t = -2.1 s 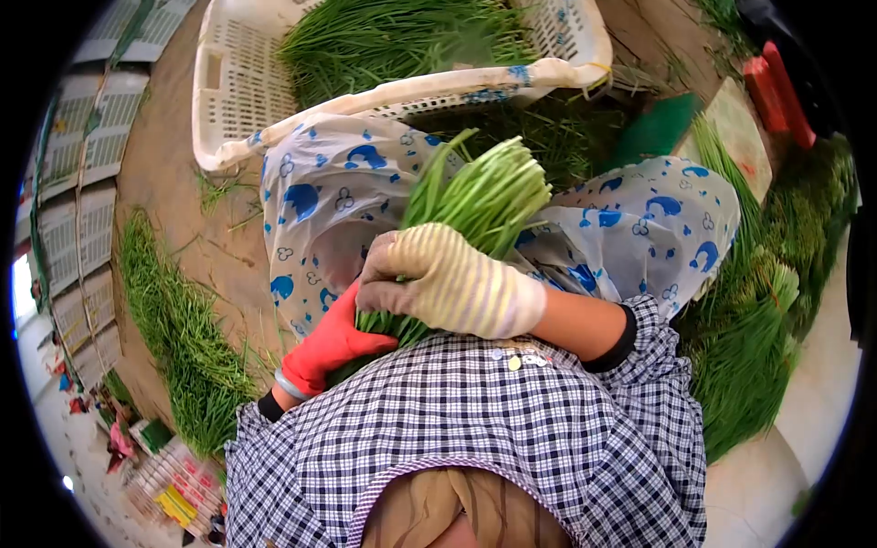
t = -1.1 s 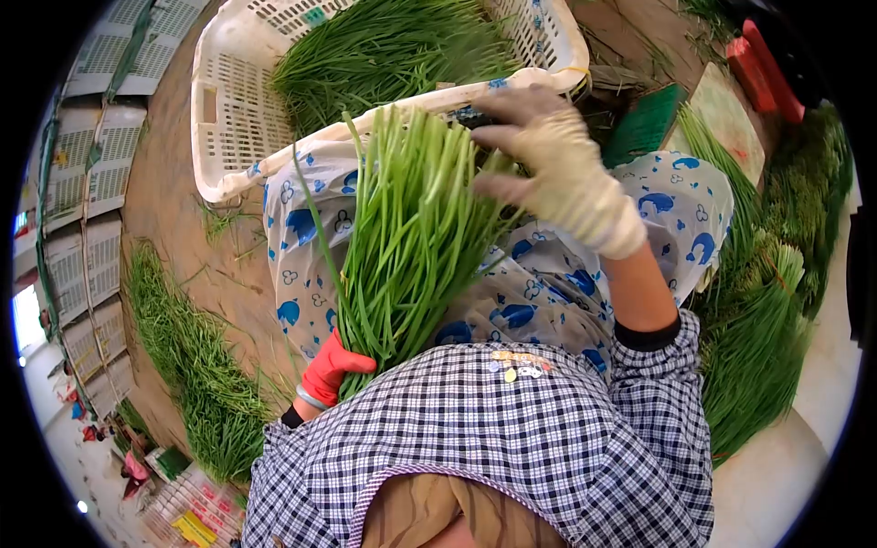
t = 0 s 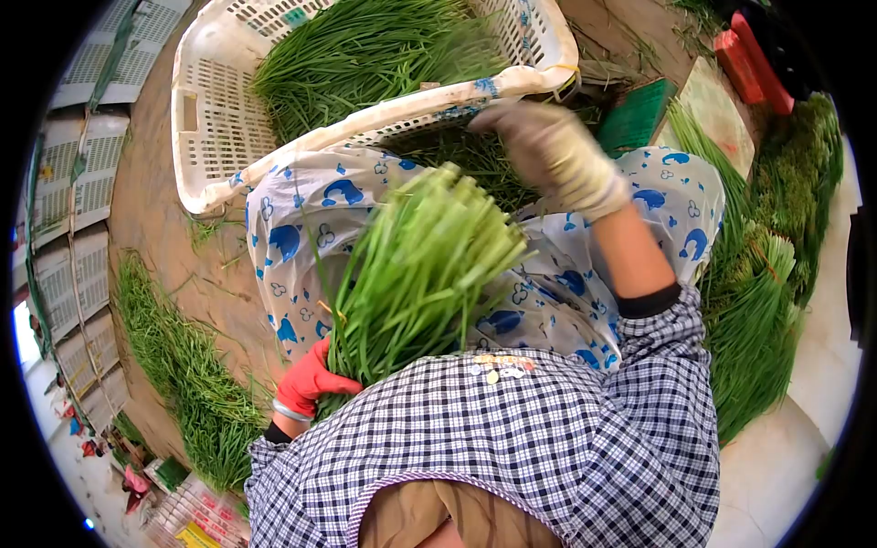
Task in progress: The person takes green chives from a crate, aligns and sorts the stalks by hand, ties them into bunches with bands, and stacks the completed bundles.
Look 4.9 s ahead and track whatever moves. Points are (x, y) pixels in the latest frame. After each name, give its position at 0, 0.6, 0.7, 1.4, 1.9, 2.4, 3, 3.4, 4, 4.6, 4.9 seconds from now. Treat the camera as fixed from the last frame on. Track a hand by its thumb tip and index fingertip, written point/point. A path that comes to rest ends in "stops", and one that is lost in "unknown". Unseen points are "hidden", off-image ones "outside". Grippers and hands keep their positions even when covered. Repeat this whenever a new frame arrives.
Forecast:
bunch of green chives: (411, 281) (406, 281) (408, 282) (421, 281) (430, 258) (331, 221) (364, 272) (360, 274) (367, 284) (373, 291) (407, 300)
left hand: (362, 394)/(371, 343) (364, 393)/(370, 336) (364, 393)/(370, 335) (364, 391)/(373, 334) (363, 392)/(373, 325) (341, 389)/(353, 344) (297, 368)/(287, 324) (382, 222)/(339, 116) (410, 215)/(379, 120) (388, 191)/(378, 121) (58, 219)/(47, 195)
right hand: (515, 127)/(485, 134) (451, 244)/(433, 220) (454, 243)/(434, 216) (548, 146)/(533, 102) (546, 133)/(536, 124) (742, 169)/(728, 148) (427, 178)/(391, 164) (402, 170)/(380, 160) (414, 180)/(398, 160) (428, 180)/(425, 175) (739, 119)/(718, 99)

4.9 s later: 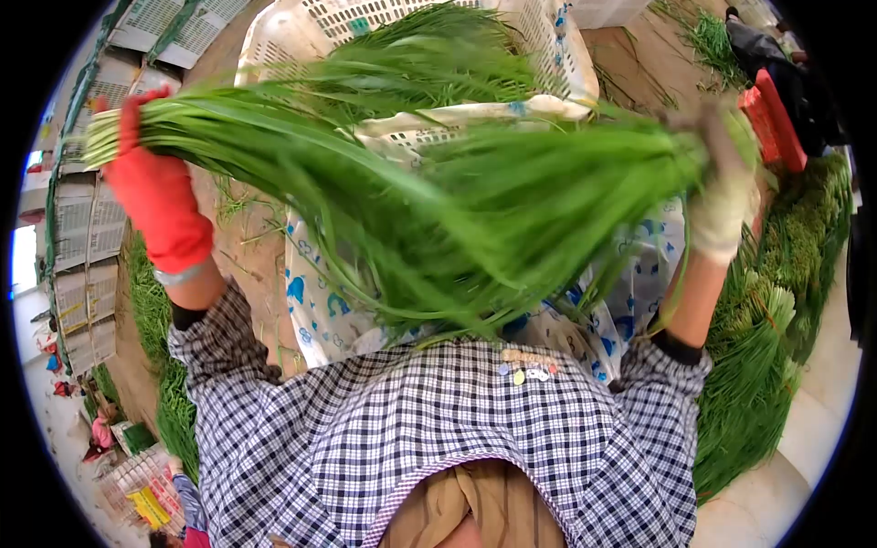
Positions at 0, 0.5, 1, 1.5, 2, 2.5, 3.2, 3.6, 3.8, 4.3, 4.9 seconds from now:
bunch of green chives: (459, 219) (653, 40) (415, 259) (466, 252) (447, 248) (454, 246) (481, 245) (479, 255) (478, 256) (461, 256) (453, 250)

